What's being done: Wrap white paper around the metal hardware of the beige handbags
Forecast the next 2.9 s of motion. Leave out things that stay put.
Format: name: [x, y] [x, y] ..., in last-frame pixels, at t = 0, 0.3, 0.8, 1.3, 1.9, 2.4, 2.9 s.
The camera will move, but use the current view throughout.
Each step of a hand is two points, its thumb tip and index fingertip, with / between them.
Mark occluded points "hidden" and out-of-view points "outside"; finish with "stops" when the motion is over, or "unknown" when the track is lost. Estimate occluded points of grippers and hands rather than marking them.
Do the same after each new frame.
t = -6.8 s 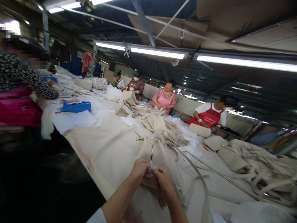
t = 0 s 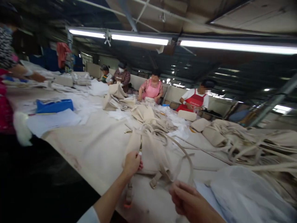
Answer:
left hand: [140, 155]/[142, 160] [140, 156]/[142, 161] [139, 158]/[142, 153] [142, 156]/[142, 157] [142, 158]/[144, 159] [141, 160]/[141, 153] unknown

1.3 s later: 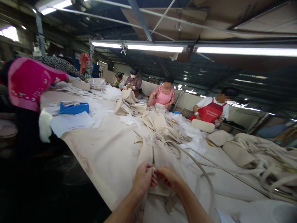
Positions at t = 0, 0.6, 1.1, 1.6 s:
right hand: [154, 172]/[158, 175] [154, 168]/[156, 170] [150, 162]/[153, 169] [149, 163]/[151, 165]

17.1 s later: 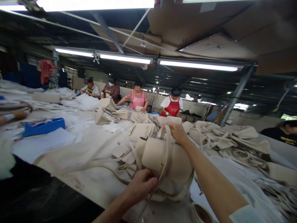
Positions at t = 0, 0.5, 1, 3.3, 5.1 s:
beige handbag with gold buckle: [166, 161] [169, 158] [174, 159] [180, 165] [185, 164]
left hand: [156, 182]/[157, 186] [169, 170]/[166, 171] [177, 181]/[171, 178] [214, 190]/[217, 191] [216, 157]/[212, 159]
right hand: [164, 126]/[161, 125] [181, 128]/[177, 123] [185, 162]/[183, 157] [214, 183]/[209, 185] outside

